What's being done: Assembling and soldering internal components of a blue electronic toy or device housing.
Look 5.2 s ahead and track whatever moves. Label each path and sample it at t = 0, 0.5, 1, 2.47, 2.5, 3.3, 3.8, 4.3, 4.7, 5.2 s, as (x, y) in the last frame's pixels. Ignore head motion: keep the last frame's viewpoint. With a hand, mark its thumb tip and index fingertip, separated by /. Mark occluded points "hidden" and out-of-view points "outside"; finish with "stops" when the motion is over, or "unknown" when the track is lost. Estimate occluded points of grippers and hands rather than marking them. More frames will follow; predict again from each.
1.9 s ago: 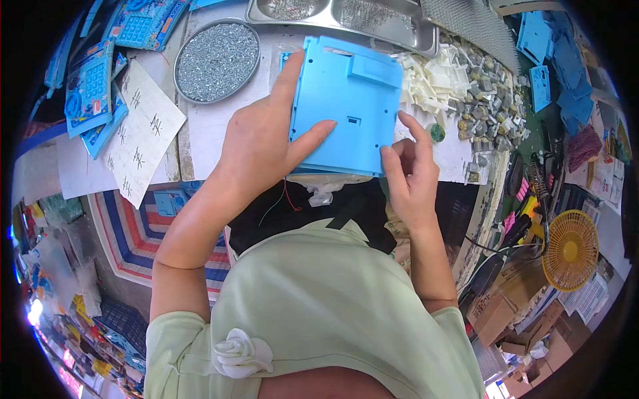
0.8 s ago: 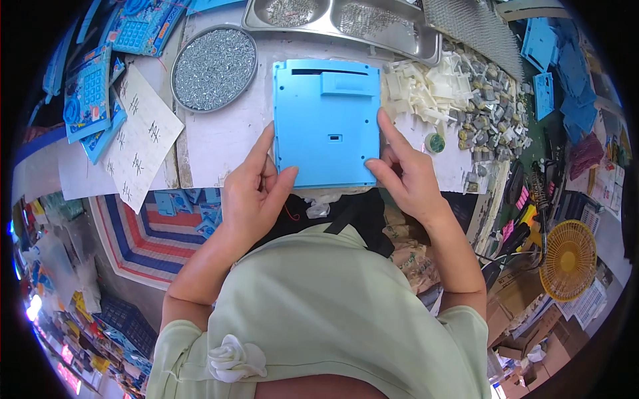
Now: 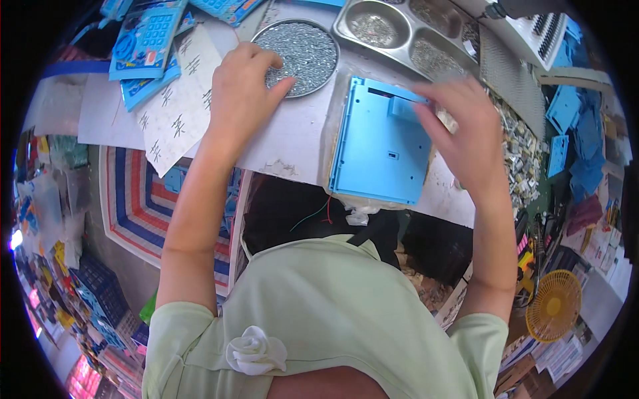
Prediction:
left hand: (285, 71)/(280, 64) (288, 64)/(284, 60) (346, 98)/(337, 98) (345, 97)/(355, 75) (345, 97)/(356, 75) (345, 96)/(351, 80) (287, 64)/(280, 55) (339, 203)/(332, 185) (307, 133)/(301, 119) (284, 59)/(274, 60)
right hand: (416, 104)/(420, 84) (307, 53)/(313, 52) (391, 51)/(391, 45) (343, 190)/(349, 167) (342, 189)/(349, 168) (344, 188)/(347, 165) (345, 178)/(342, 155) (359, 188)/(348, 175) (357, 187)/(338, 165) (302, 41)/(305, 39)

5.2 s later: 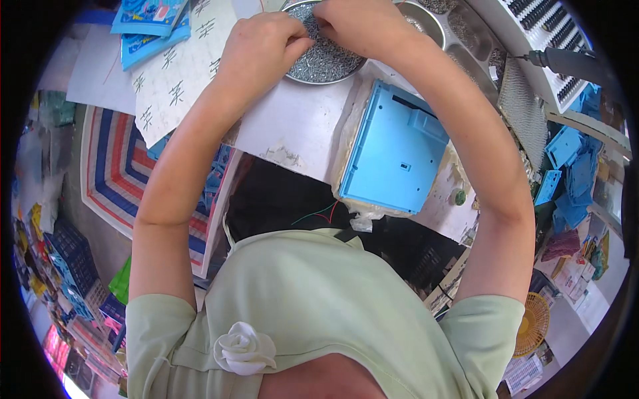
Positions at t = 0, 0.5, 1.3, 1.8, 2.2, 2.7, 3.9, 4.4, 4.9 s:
gray electric screwdriver: (573, 64) hidden hidden hidden hidden hidden (547, 233) (497, 283) (524, 286)
left hand: (309, 39)/(297, 37) (357, 83)/(350, 77) (397, 132)/(406, 120) (311, 37)/(299, 30) (424, 220)/(414, 219) (422, 202)/(421, 206) (409, 180)/(417, 173) (392, 179)/(384, 170) (402, 215)/(405, 205)
right hand: (331, 24)/(333, 23) (369, 16)/(370, 9) (421, 196)/(428, 191) (435, 182)/(443, 178) (440, 207)/(453, 209) (409, 216)/(429, 205) (543, 243)/(552, 186) (450, 250)/(468, 238) (505, 302)/(527, 269)

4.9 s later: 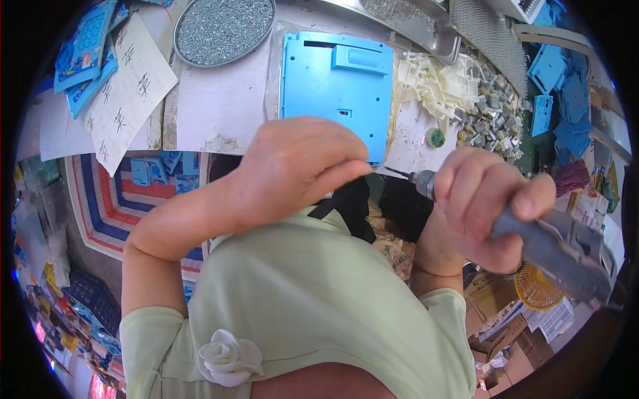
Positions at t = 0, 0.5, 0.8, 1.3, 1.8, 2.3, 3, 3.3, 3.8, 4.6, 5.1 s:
gray electric screwdriver: (529, 234) (532, 262) (535, 264) (539, 275) (527, 258) (530, 235) (486, 249) (494, 213) (501, 161) (514, 18) (519, 52)
left hand: (354, 171)/(353, 158) (371, 187)/(374, 180) (370, 188)/(382, 182) (373, 186)/(383, 177) (362, 165)/(371, 149) (227, 37)/(223, 27) (330, 123)/(319, 121) (333, 125)/(319, 124) (332, 133)/(318, 131) (330, 131)/(336, 122) (313, 109)/(319, 96)
right hand: (504, 261)/(527, 206) (512, 319)/(539, 276) (519, 320)/(544, 280) (529, 331)/(559, 292) (523, 279)/(538, 237) (504, 228)/(510, 178) (400, 202)/(425, 199) (389, 159)/(416, 156) (395, 107)/(423, 103) (444, 8)/outside (494, 108)/(446, 8)

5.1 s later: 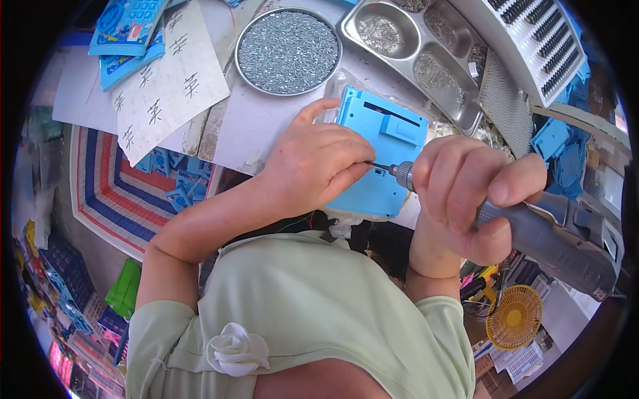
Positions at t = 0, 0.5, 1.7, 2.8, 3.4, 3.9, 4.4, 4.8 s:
blue toy housing with back cover: (375, 152) (375, 152) (375, 152) (364, 163) (357, 159) stops
gray electric screwdriver: (524, 227) (517, 180) (486, 97) (467, 124) (470, 268) (442, 246) (426, 247) (426, 308)
left hand: (358, 163)/(368, 156) (338, 121)/(341, 107) (323, 121)/(322, 117) (347, 171)/(347, 169) (335, 172)/(342, 163) (294, 56)/(286, 54) (320, 157)/(316, 149) (327, 193)/(326, 190)
right hand: (501, 247)/(505, 191) (492, 177)/(488, 128) (400, 61)/(409, 55) (372, 96)/(388, 84) (443, 305)/(464, 214) (367, 221)/(396, 181) (361, 233)/(375, 198) (408, 312)/(412, 260)

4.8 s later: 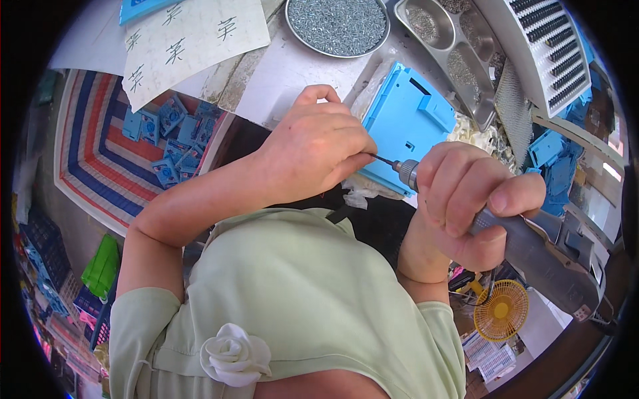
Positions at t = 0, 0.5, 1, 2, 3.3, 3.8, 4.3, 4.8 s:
blue toy housing with back cover: (403, 128) (403, 128) (410, 134) (383, 120) (385, 121) (385, 118) (380, 116) (380, 123)
gray electric screwdriver: (514, 239) (467, 238) (506, 227) (533, 193) (500, 217) (519, 209) (552, 228) (545, 207)
left hand: (359, 157)/(362, 153) (310, 100)/(334, 87) (332, 190)/(318, 180) (379, 178)/(411, 151) (383, 166)/(406, 156) (389, 182)/(428, 157) (387, 188)/(428, 163) (409, 109)/(431, 90)
right hand: (495, 249)/(501, 197) (385, 222)/(410, 194) (489, 265)/(502, 210) (522, 161)/(528, 146) (475, 190)/(479, 169) (495, 185)/(494, 171) (543, 240)/(562, 198) (530, 204)/(540, 166)

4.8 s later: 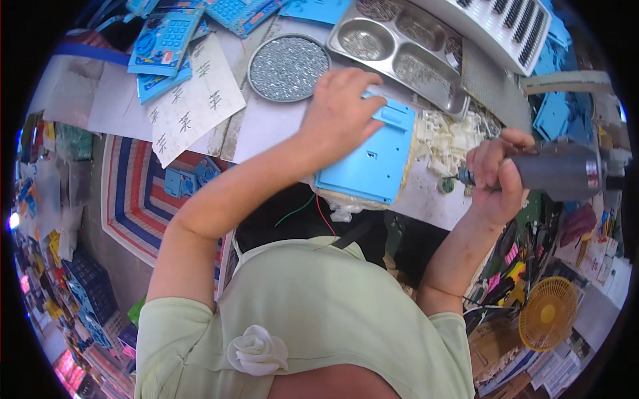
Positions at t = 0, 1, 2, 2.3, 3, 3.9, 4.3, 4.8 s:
blue toy housing with back cover: (367, 148) (367, 169) (192, 195) (201, 197) hidden hidden hidden hidden
gray electric screwdriver: (539, 170) (517, 19) stops
open blue toy housing with circuit board: hidden hidden outside outside outside (354, 130) (367, 152) (367, 145)
left hand: (375, 125)/(386, 101) (323, 205)/(307, 144) (181, 207)/(188, 203) (190, 215)/(194, 210) outside (312, 65)/(328, 69) (370, 95)/(373, 85) (348, 191)/(337, 183)
right hand: (509, 169)/(507, 123) (362, 207)/(386, 157) (416, 154)/(411, 138) (420, 162)/(417, 147) (404, 182)/(403, 169) (424, 107)/(392, 98) (399, 163)/(417, 146) (372, 207)/(381, 200)

